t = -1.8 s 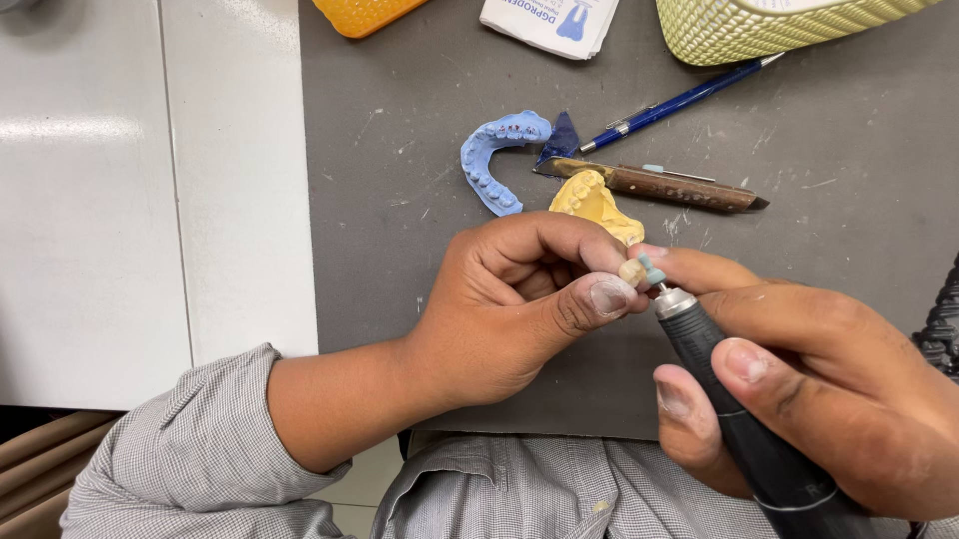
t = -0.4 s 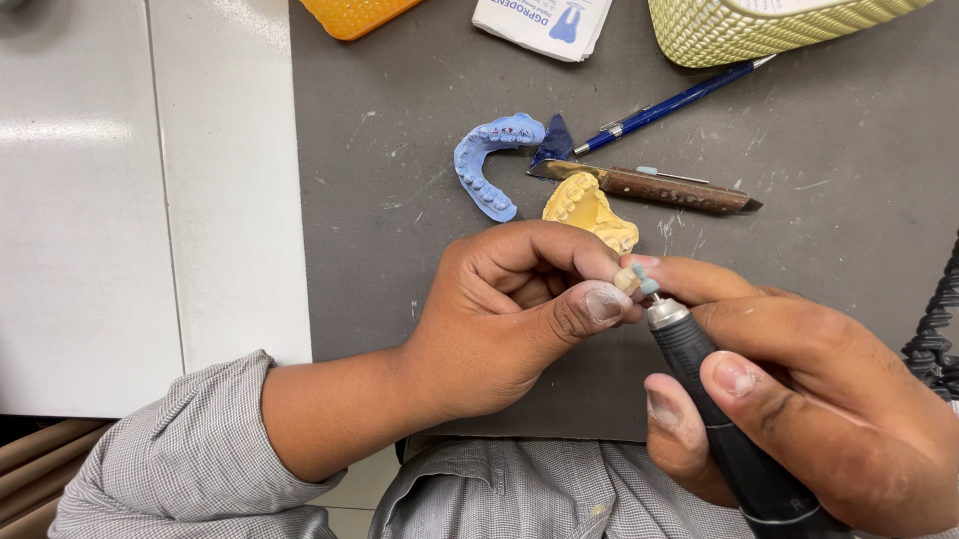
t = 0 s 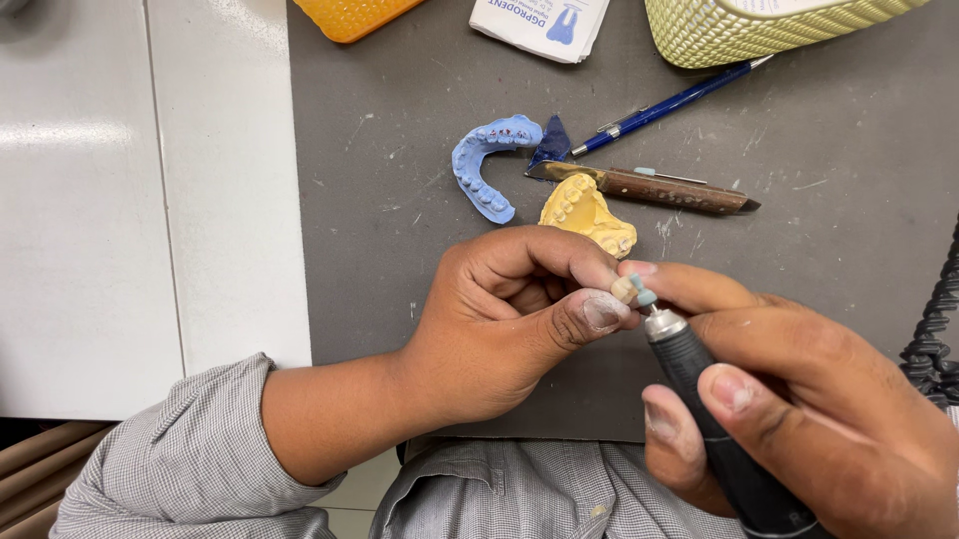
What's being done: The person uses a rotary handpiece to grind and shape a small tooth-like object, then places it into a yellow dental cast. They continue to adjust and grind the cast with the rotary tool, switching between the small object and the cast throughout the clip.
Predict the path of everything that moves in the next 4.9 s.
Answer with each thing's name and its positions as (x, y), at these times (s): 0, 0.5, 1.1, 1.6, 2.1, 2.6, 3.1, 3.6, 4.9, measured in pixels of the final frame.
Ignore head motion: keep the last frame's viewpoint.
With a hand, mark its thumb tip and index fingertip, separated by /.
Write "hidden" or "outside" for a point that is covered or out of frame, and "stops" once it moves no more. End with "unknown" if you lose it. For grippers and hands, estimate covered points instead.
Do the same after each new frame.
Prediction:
black rotary handpiece: (722, 428) (719, 426) (719, 429) (714, 425) (698, 423) (688, 421) (685, 422) (693, 425) (697, 429)
right hand: (642, 408)/(689, 350) (638, 403)/(685, 348) (636, 406)/(692, 353) (633, 407)/(674, 349) (628, 396)/(672, 353) (621, 392)/(652, 342) (618, 392)/(661, 349) (623, 402)/(678, 352) (619, 405)/(662, 352)

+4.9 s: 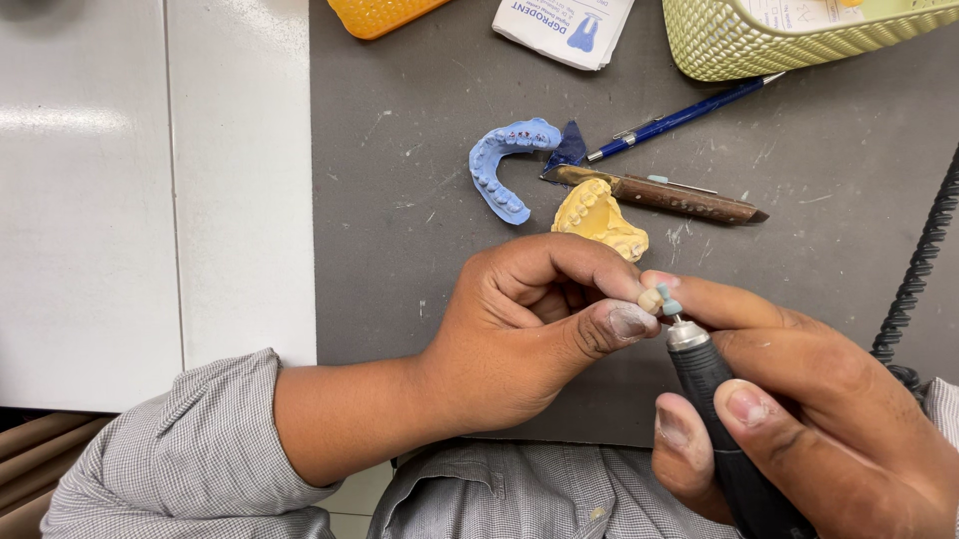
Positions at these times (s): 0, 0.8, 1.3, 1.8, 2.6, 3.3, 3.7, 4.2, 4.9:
black rotary handpiece: (734, 437) (736, 439) (728, 445) (732, 440) (741, 438) (734, 441) (731, 444) (740, 440) (759, 435)
right hand: (647, 409)/(709, 360) (647, 414)/(701, 360) (649, 416)/(701, 369) (646, 416)/(704, 370) (657, 417)/(731, 367) (647, 409)/(702, 360) (650, 410)/(705, 362) (661, 415)/(721, 358) (667, 408)/(737, 350)

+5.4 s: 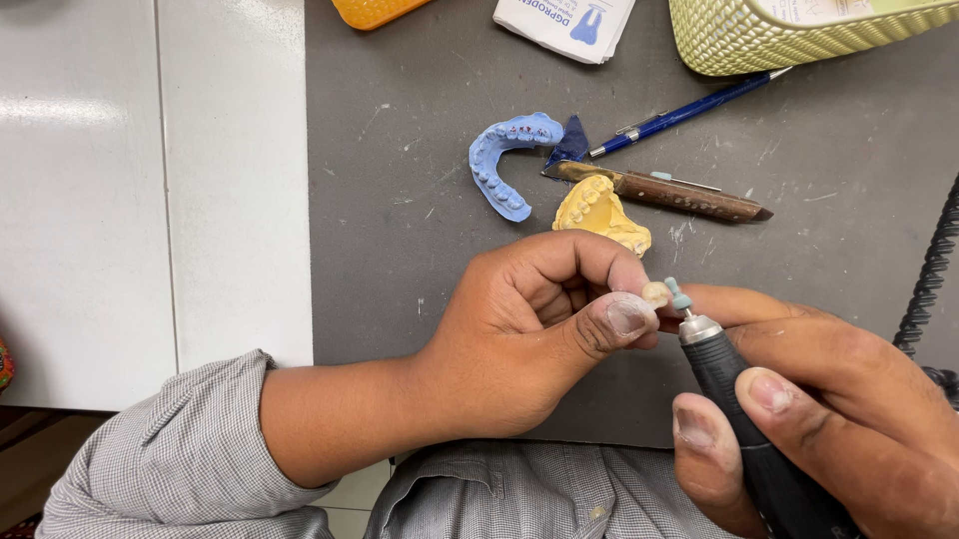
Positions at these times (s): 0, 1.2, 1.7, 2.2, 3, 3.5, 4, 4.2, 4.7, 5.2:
black rotary handpiece: (755, 433) (752, 434) (735, 444) (732, 447) (739, 439) (735, 441) (744, 439) (736, 441) stops
right hand: (665, 410)/(724, 346) (671, 410)/(731, 349) (662, 423)/(717, 362) (655, 422)/(717, 371) (665, 419)/(716, 361) (659, 421)/(722, 375) (666, 413)/(716, 352) (660, 421)/(717, 365) stops

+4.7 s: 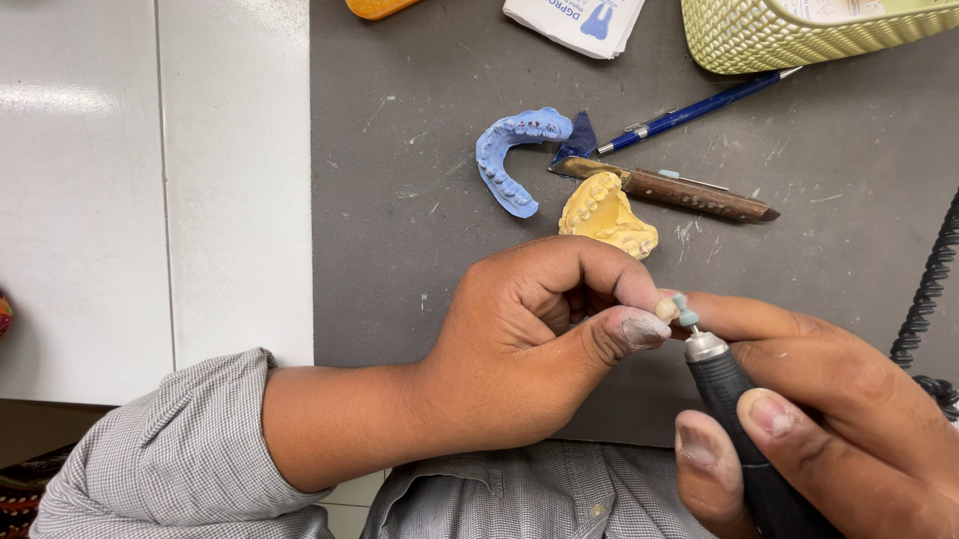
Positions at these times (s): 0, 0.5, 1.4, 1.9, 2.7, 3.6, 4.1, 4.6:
black rotary handpiece: (755, 448) (750, 449) (749, 449) (744, 447) (738, 448) (757, 444) (762, 341) (766, 395)
small ivory tooth crown: (665, 308) (665, 305) (664, 311) (664, 305) (663, 302) (667, 306) (667, 285) (671, 275)
left hand: (648, 325)/(644, 322) (648, 323)/(646, 320) (653, 324)/(647, 320) (648, 319)/(652, 315) (644, 315)/(648, 312) (651, 318)/(654, 314) (637, 311)/(648, 311) (646, 306)/(655, 293)
right hand: (668, 420)/(737, 369) (669, 418)/(739, 374) (667, 428)/(736, 385) (662, 427)/(725, 381) (662, 427)/(728, 384) (681, 414)/(719, 359) (695, 372)/(705, 334) (687, 412)/(739, 365)

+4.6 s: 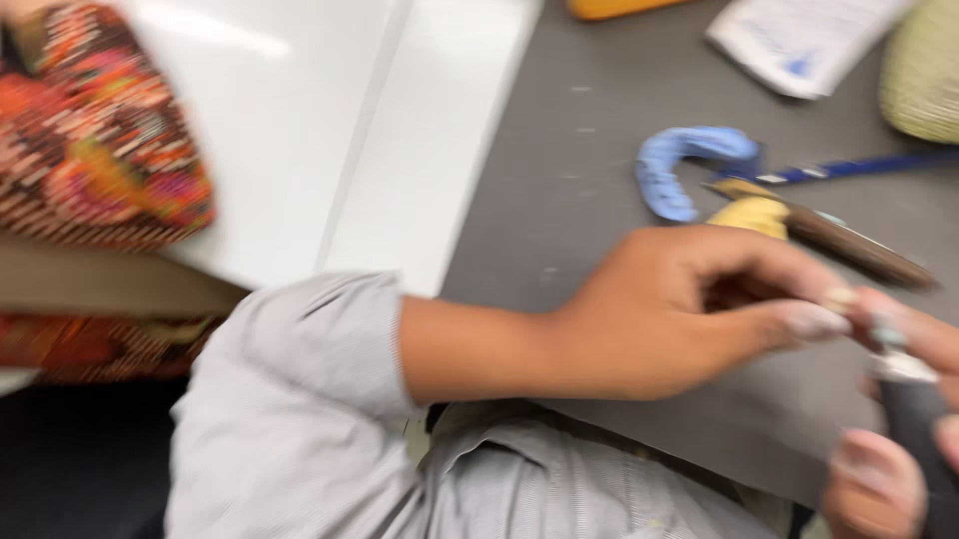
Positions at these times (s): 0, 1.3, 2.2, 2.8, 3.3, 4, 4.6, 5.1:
black rotary handpiece: (922, 442) (940, 492) (920, 495) (920, 498) (918, 501) (926, 503) (906, 506) (942, 513)
small ivory tooth crown: (841, 299) (846, 348) (844, 349) (847, 353) (846, 353) (850, 360) stops
left hand: (806, 322)/(812, 316) (827, 367)/(826, 342) (821, 370)/(813, 347) (823, 376)/(815, 348) (825, 377)/(817, 350) (830, 378)/(819, 354) (819, 380)/(819, 352) (815, 388)/(811, 365)
right hand: (816, 441)/(896, 405) (829, 463)/(946, 412) (812, 458)/(928, 436) (820, 461)/(936, 445) (814, 459)/(932, 444) (812, 464)/(934, 447) (810, 465)/(929, 447) (827, 467)/(953, 450)

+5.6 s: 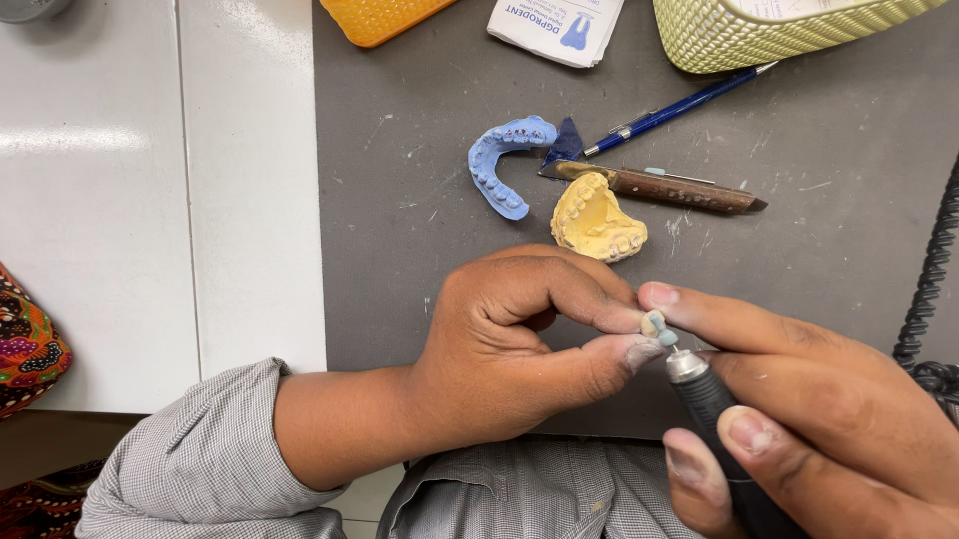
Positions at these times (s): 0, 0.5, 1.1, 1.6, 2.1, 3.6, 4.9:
black rotary handpiece: (736, 460) (728, 460) (757, 457) (745, 453) (738, 454) (737, 461) (738, 462)
right hand: (661, 442)/(716, 404) (653, 440)/(717, 406) (669, 432)/(737, 388) (662, 432)/(726, 388) (657, 433)/(719, 394) (670, 436)/(705, 392) (663, 441)/(711, 397)

